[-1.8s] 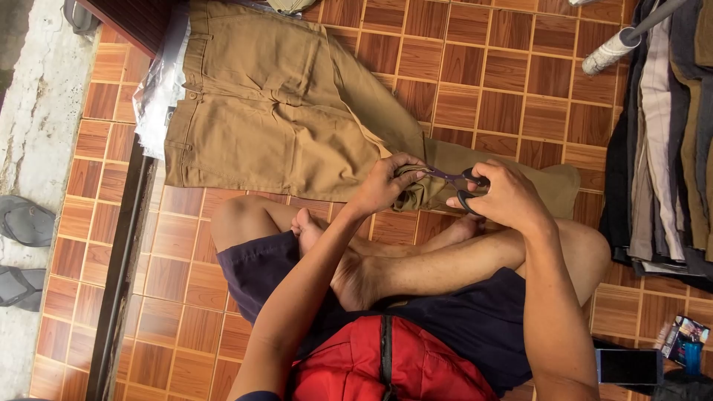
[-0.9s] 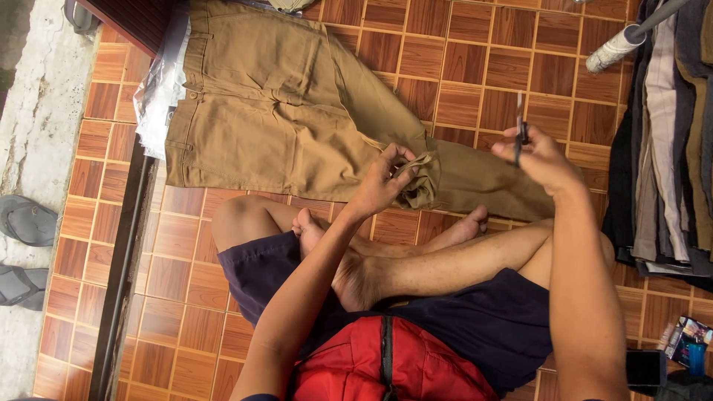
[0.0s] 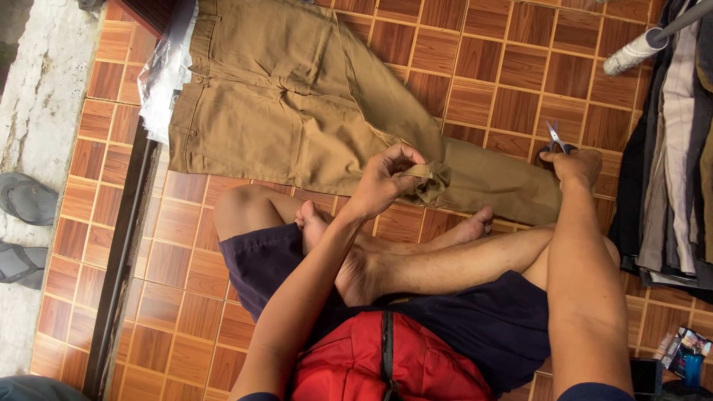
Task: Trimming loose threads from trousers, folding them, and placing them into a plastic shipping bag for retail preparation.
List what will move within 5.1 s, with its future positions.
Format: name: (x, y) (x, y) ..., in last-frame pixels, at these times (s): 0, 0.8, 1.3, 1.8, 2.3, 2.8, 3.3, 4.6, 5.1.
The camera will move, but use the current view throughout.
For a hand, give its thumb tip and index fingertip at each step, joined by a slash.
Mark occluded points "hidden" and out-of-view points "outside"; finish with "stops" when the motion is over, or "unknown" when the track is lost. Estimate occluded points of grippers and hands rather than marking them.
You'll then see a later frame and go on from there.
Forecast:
left hand: (423, 179)/(423, 166) (425, 192)/(425, 180) (432, 187)/(428, 177) (424, 172)/(417, 183) (429, 176)/(431, 164) (406, 155)/(408, 166) (431, 171)/(422, 154) (452, 163)/(444, 160) (450, 165)/(445, 149)
right hand: (543, 156)/(559, 161) (437, 198)/(453, 187) (457, 175)/(460, 184) (446, 178)/(447, 202) (488, 163)/(464, 160) (477, 165)/(473, 174) (461, 172)/(447, 173) (452, 180)/(455, 171) (448, 182)/(454, 172)

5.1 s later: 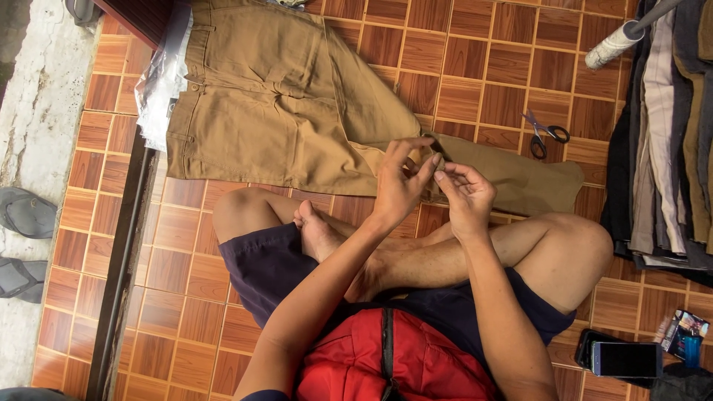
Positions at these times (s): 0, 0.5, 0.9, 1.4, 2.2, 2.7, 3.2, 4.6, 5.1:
khaki trousers: (320, 124) (320, 123) (320, 123) (320, 124) (320, 123) (321, 124) (326, 131) (342, 128) (339, 128)
black-handled scissors: (541, 133) (541, 133) (541, 133) (541, 133) (541, 133) (541, 133) (541, 145) (481, 162) (478, 162)
left hand: (437, 157)/(431, 142) (439, 176)/(442, 160) (431, 176)/(437, 165) (429, 179)/(431, 173) (433, 180)/(432, 176) (431, 171)/(430, 168) (419, 118)/(426, 117) (446, 139)/(457, 139) (448, 149)/(458, 144)
right hand: (437, 175)/(443, 165) (444, 171)/(449, 165) (441, 171)/(445, 159) (440, 173)/(442, 164) (450, 164)/(443, 164) (438, 154)/(433, 154) (535, 165)/(560, 153) (471, 191)/(493, 171) (470, 192)/(487, 174)

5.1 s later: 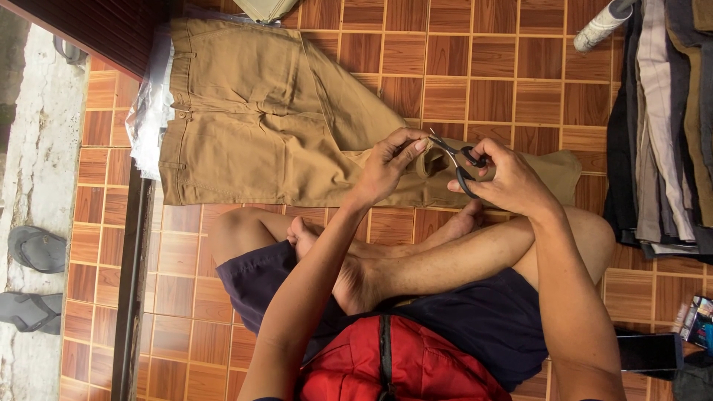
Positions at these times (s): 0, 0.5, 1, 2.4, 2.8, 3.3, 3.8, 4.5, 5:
khaki trousers: (311, 139) (310, 140) (310, 141) (305, 135) (302, 138) stops
black-handled scissors: (457, 158) (456, 159) (467, 154) (541, 116) stops
left hand: (423, 148)/(433, 142) (425, 151)/(433, 145) (425, 148)/(433, 144) (422, 204)/(409, 183) (384, 165)/(399, 173) (426, 214)/(415, 191) (414, 193)/(421, 178) (431, 165)/(422, 153) (387, 137)/(381, 127)
right hand: (453, 189)/(471, 169) (451, 190)/(468, 171) (459, 172)/(474, 163) (433, 164)/(429, 152) (469, 173)/(475, 168) (460, 184)/(464, 176) (458, 174)/(462, 164) (432, 168)/(468, 156) (519, 131)/(526, 144)

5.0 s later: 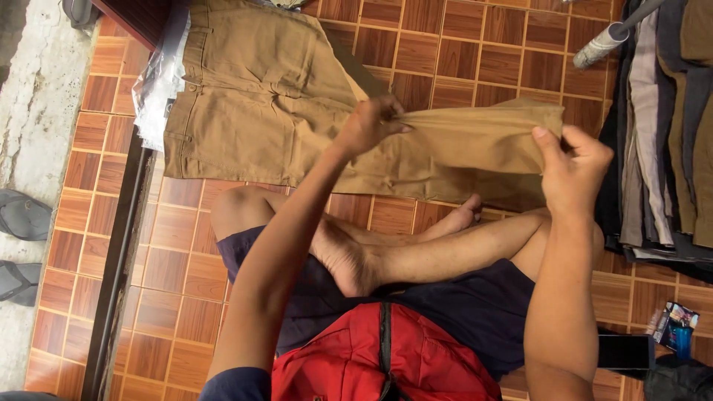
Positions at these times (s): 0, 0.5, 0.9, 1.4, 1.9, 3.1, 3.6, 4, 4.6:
left hand: (406, 130)/(402, 120) (395, 89)/(391, 96) (380, 100)/(374, 101) (364, 131)/(354, 110) (407, 160)/(411, 153) (402, 165)/(401, 152) (394, 152)/(402, 143) (394, 154)/(404, 145) (389, 153)/(403, 154)
right hand: (539, 134)/(544, 147) (548, 101)/(540, 106) (553, 94)/(549, 76) (510, 137)/(535, 86) (418, 194)/(405, 177) (436, 166)/(440, 157) (450, 150)/(456, 141) (449, 159)/(455, 144) (439, 159)/(434, 145)

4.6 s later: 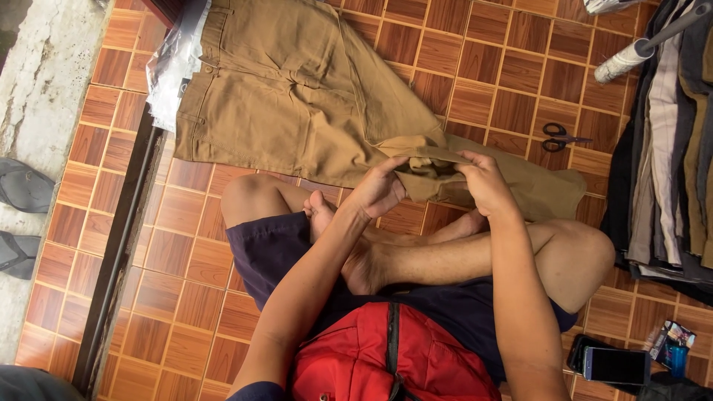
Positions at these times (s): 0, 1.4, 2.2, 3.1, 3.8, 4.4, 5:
left hand: (405, 155)/(419, 157) (414, 167)/(409, 155) (393, 153)/(407, 153) (396, 150)/(402, 150) (410, 162)/(418, 169) (393, 168)/(401, 161) (397, 197)/(405, 164)
right hand: (453, 164)/(448, 150) (450, 187)/(450, 158) (473, 160)/(458, 160) (456, 163)/(449, 158) (445, 164)/(440, 162) (441, 172)/(430, 174) (454, 164)/(441, 164)

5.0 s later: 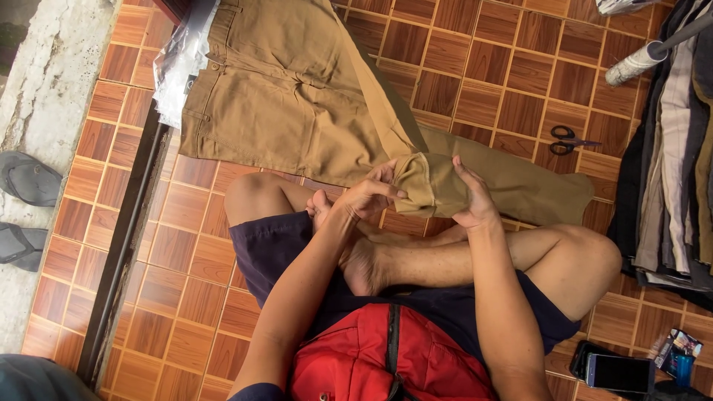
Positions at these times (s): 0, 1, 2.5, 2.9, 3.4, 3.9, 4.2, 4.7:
khaki trousers: (339, 118) (337, 119) (338, 111) (335, 105) (336, 98) (335, 110) (329, 111) (327, 117)
left hand: (401, 196)/(410, 163) (393, 195)/(416, 159) (411, 140)/(415, 146) (413, 134)/(416, 140) (426, 130)/(426, 132) (419, 144)/(423, 139) (419, 154)/(424, 144) (415, 154)/(418, 152)
right hand: (460, 163)/(446, 163) (442, 189)/(445, 169) (442, 152)/(437, 151) (450, 133)/(443, 143) (450, 122)/(442, 121) (292, 205)/(299, 173) (279, 230)/(292, 207) (279, 223)/(268, 189)

